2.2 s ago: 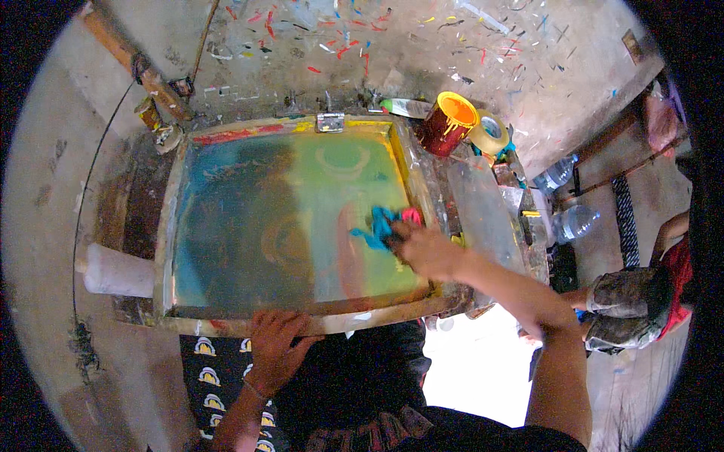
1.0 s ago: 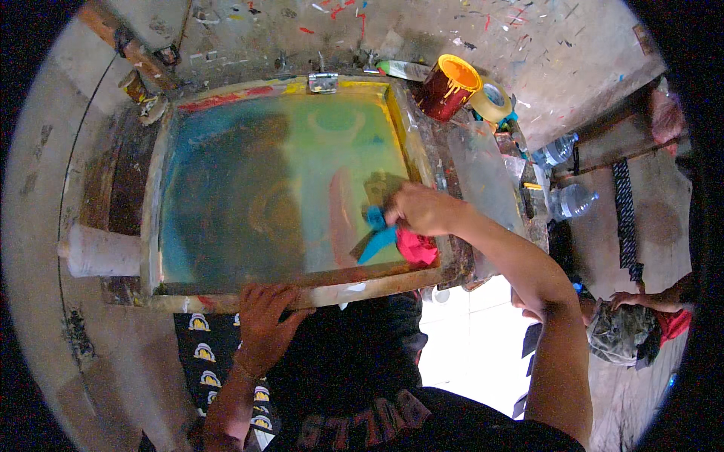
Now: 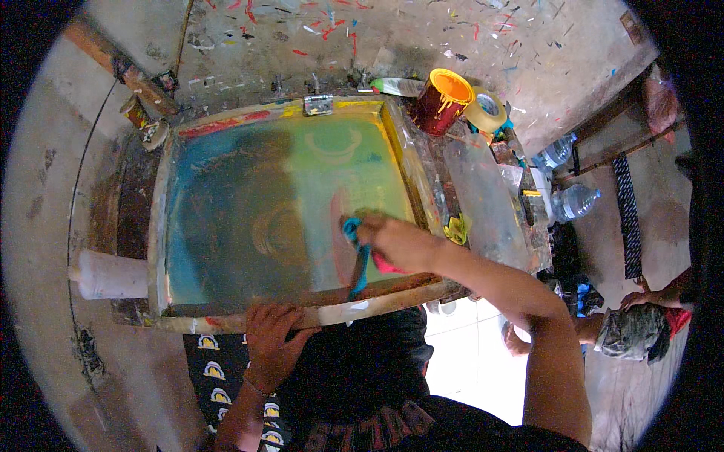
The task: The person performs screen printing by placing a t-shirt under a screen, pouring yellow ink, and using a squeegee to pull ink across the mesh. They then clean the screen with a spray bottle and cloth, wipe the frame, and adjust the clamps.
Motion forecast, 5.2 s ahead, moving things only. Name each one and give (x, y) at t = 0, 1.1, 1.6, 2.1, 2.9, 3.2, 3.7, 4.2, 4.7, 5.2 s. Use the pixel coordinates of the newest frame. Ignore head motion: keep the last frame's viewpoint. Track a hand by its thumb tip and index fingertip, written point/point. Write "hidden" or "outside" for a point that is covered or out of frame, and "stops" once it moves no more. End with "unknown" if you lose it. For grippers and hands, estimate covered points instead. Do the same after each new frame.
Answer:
wooden screen printing frame: (292, 212) (305, 193) (321, 190) (332, 182) (334, 147) (364, 144) (342, 129) (331, 132) (303, 148) (327, 139)
teal and pink rag: (364, 249) hidden hidden hidden hidden (354, 232) (547, 218) (492, 93) (468, 80) (468, 80)
left hand: (314, 331)/(300, 311) (299, 317)/(272, 291) (292, 323)/(264, 292) (276, 308)/(239, 269) (237, 228)/(203, 174) (208, 202)/(178, 153) (175, 172)/(153, 135) (171, 208)/(145, 171) (138, 236)/(117, 193) (177, 221)/(150, 176)
right hand: (367, 228)/(357, 216) (370, 212)/(377, 182) (358, 206)/(367, 181) (368, 189)/(376, 168) (319, 254)/(314, 238) (362, 251)/(362, 242) (556, 184)/(547, 187) (504, 71)/(504, 79) (490, 175)/(481, 158) (477, 193)/(472, 188)

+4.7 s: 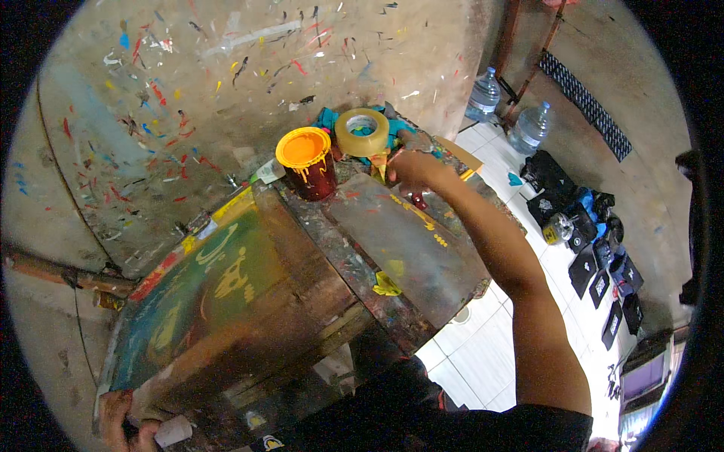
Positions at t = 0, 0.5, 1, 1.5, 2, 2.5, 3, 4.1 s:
wooden screen printing frame: (209, 299) (206, 300) (218, 308) (216, 321) (198, 341) (174, 359) (165, 355) (171, 351)
translucent plastic sheet: (402, 243) (401, 250) (355, 320) (357, 324) (342, 338) (306, 370) stops
small yellow-stained wad: (386, 285) (386, 285) (386, 285) (386, 285) (348, 302) (308, 318) (310, 331) hidden
left hand: (141, 416)/(117, 395) (149, 408)/(123, 387) (160, 414)/(129, 394) (172, 415)/(139, 396) (181, 411)/(144, 399) (174, 406)/(137, 394) (174, 412)/(132, 386) (178, 418)/(134, 388)
right hand: (407, 192)/(390, 180) (395, 228)/(391, 222) (444, 346)/(435, 350) (402, 339)/(400, 309) (406, 327)/(397, 312) (313, 308)/(304, 297) (330, 320)/(319, 311) (309, 318)/(298, 304)

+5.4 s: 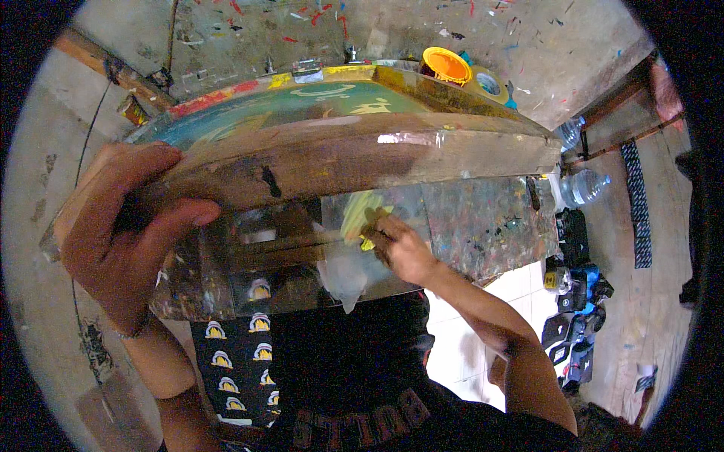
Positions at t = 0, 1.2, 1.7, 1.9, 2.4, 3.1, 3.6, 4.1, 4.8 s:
wooden screen printing frame: (311, 130) (317, 121) (318, 123) (336, 133) (283, 119) (293, 117) (322, 114) (290, 122) (311, 126)
teal and pink rag: (465, 58) (465, 58) (465, 58) (465, 58) (465, 58) (445, 61) (568, 65) (397, 207) (419, 215)
small yellow-stained wad: (371, 233) (381, 245) (385, 192) (378, 190) (467, 127) hidden hidden hidden hidden
left hand: (208, 208)/(163, 155) (193, 198)/(162, 149) (201, 209)/(162, 152) (187, 207)/(145, 156) (104, 173)/(94, 145) (136, 203)/(116, 153) (165, 172)/(123, 134) (212, 190)/(174, 145) (207, 199)/(168, 151)
right hand: (382, 238)/(366, 225) (392, 250)/(378, 240) (395, 204)/(387, 191) (373, 188)/(370, 180) (479, 128)/(478, 128) (441, 65)/(442, 66) (581, 65)/(573, 61) (381, 174)/(387, 156) (390, 220)/(402, 188)

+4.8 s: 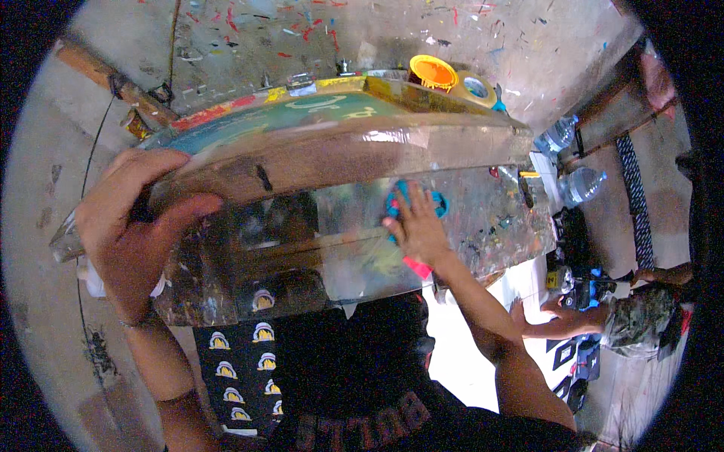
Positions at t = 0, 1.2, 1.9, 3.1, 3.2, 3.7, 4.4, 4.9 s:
wooden screen printing frame: (305, 136) (314, 128) (316, 139) (292, 204) (290, 203) (282, 212) stops
teal and pink rag: (412, 217) (418, 192) (354, 243) (485, 159) (488, 147) (478, 123) stops
metal hinge clamp: (300, 84) (300, 84) (300, 84) (300, 84) (300, 84) (300, 84) (300, 84) (294, 100)
left hand: (211, 200)/(177, 156) (192, 186)/(168, 145) (198, 205)/(168, 155) (302, 321)/(289, 299) (302, 321)/(289, 299) (233, 305)/(221, 296) (235, 294)/(222, 289) (231, 298)/(219, 294)
right hand: (385, 224)/(396, 193) (438, 165)/(439, 156) (353, 266)/(353, 236) (489, 166)/(484, 155) (493, 147)/(489, 142) (436, 110)/(443, 113) (301, 81)/(313, 81) (304, 81)/(318, 80)

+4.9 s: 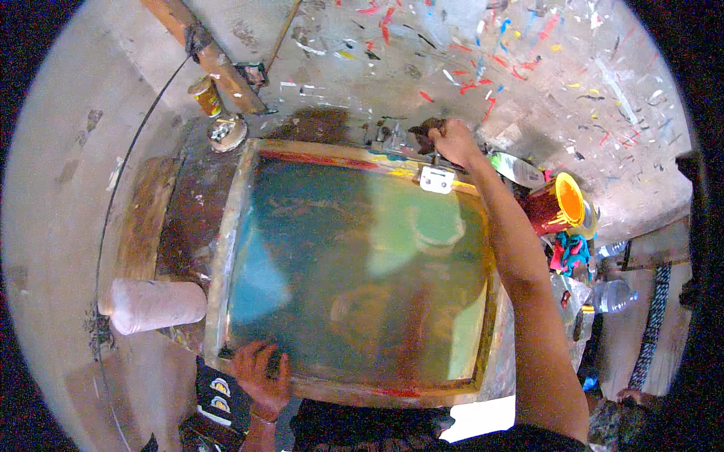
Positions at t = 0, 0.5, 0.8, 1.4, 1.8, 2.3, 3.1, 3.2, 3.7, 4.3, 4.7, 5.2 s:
metal hinge clamp: (437, 179) (434, 179) (433, 180) (436, 180) (437, 180) (438, 180) (435, 178) (435, 176) (450, 168) (439, 177) (440, 176) (435, 171)
left hand: (284, 357)/(272, 350) (288, 359)/(276, 348) (289, 357)/(278, 350) (290, 356)/(280, 349) (291, 358)/(280, 349) (288, 357)/(277, 348) (292, 353)/(280, 345) (294, 352)/(281, 344) (301, 347)/(290, 339) (293, 353)/(286, 350) stops
right hand: (431, 131)/(443, 134) (433, 129)/(439, 132) (433, 130)/(442, 135) (434, 130)/(440, 135) (438, 134)/(446, 138) (437, 134)/(444, 141) (423, 141)/(427, 135) (435, 139)/(431, 129) (433, 130)/(443, 128) (440, 131)/(441, 129) (427, 140)/(426, 132) (439, 126)/(441, 133)

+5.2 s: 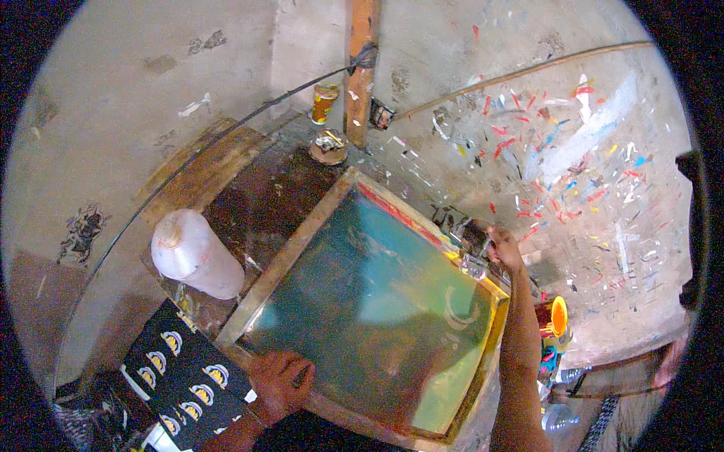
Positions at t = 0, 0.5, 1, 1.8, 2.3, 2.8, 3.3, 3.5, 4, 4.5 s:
wooden screen printing frame: (371, 311) (371, 311) (371, 311) (371, 311) (371, 311) (379, 309) (463, 313) (495, 278) (421, 327) (375, 337)
metal hinge clamp: (474, 264) (459, 270) (445, 233) (305, 156) stops
left hand: (312, 369)/(306, 367) (311, 372)/(305, 369) (318, 372)/(311, 369) (310, 368)/(304, 363) (273, 360)/(259, 348) (283, 360)/(264, 342) (291, 388)/(276, 359) (279, 302)/(256, 258) (370, 223)/(362, 193) (343, 232)/(338, 217)
right hand: (485, 230)/(483, 236) (469, 255)/(476, 263) (452, 216)/(451, 229) (333, 163)/(325, 169) (469, 371)/(470, 364) (475, 363)/(481, 368) (528, 440)/(536, 437) outside/(505, 447) (474, 443)/(473, 429) (434, 437)/(448, 431)

